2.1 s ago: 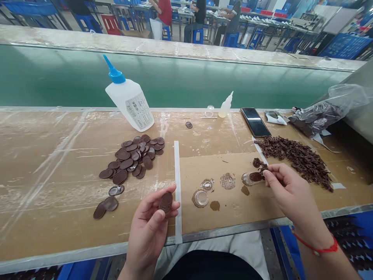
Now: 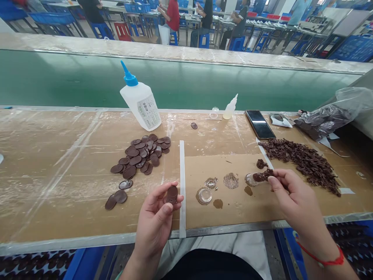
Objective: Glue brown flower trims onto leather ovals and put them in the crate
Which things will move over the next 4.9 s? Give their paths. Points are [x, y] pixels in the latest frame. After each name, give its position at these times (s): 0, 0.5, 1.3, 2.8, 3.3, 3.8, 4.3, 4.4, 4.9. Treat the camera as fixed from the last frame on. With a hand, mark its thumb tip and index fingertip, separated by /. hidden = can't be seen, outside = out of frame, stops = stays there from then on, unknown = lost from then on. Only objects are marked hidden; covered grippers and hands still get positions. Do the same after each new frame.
brown leather oval: [172, 195] [204, 250] [227, 272] [228, 269] [232, 270] [234, 272] [238, 272] [238, 273] [239, 278]
brown flower trim: [268, 174] [238, 227] [240, 256] [237, 260] [243, 269] [245, 269] [249, 270] [249, 269] [249, 273]
left hand: [172, 201]/[168, 186] [210, 278]/[199, 232] outside/[221, 257] outside/[223, 259] outside/[230, 268] outside/[234, 270] outside/[236, 270] outside/[236, 270] outside/[239, 277]
right hand: [270, 178]/[268, 177] [245, 233]/[229, 222] [244, 267]/[231, 268] [238, 268]/[228, 272] [242, 268]/[233, 275] [245, 270]/[235, 275] [246, 270]/[241, 278] [247, 270]/[240, 276] [249, 277]/outside

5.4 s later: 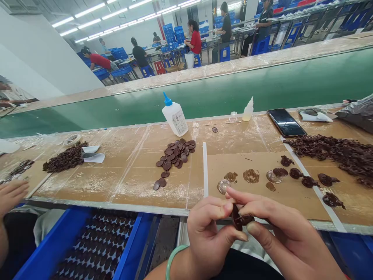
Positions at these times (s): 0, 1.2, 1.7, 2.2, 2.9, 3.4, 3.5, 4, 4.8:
brown leather oval: [236, 218] [237, 214] [237, 212] [238, 213] [238, 213] [237, 207] [236, 205] [236, 204] [245, 205]
brown flower trim: [246, 219] [247, 215] [246, 212] [248, 213] [248, 214] [243, 208] [242, 207] [240, 203] [249, 207]
left hand: [256, 244]/[235, 218] [253, 237]/[236, 214] [252, 233]/[235, 211] [254, 234]/[237, 212] [254, 236]/[237, 213] [243, 227]/[232, 201] [240, 224]/[231, 197] [241, 220]/[230, 198] [241, 218]/[236, 203]
right hand: [245, 223]/[235, 218] [248, 220]/[239, 215] [248, 216]/[239, 209] [250, 216]/[242, 211] [250, 216]/[241, 209] [256, 212]/[242, 195] [255, 213]/[243, 188] [247, 218]/[241, 191] [261, 208]/[246, 197]

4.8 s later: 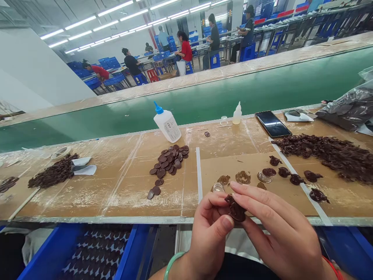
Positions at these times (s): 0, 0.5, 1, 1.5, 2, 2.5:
brown leather oval: [234, 208] [235, 208] [236, 208] [236, 207] [237, 210] [242, 206]
brown flower trim: [237, 210] [238, 210] [239, 210] [239, 210] [240, 212] [245, 207]
left hand: [230, 221]/[225, 208] [233, 218]/[227, 207] [233, 217]/[228, 209] [234, 218]/[227, 209] [235, 220]/[229, 210] [193, 194]/[203, 213]
right hand: [249, 210]/[233, 200] [247, 208]/[234, 199] [247, 208]/[235, 201] [246, 207]/[235, 201] [247, 208]/[235, 202] [255, 203]/[241, 198]

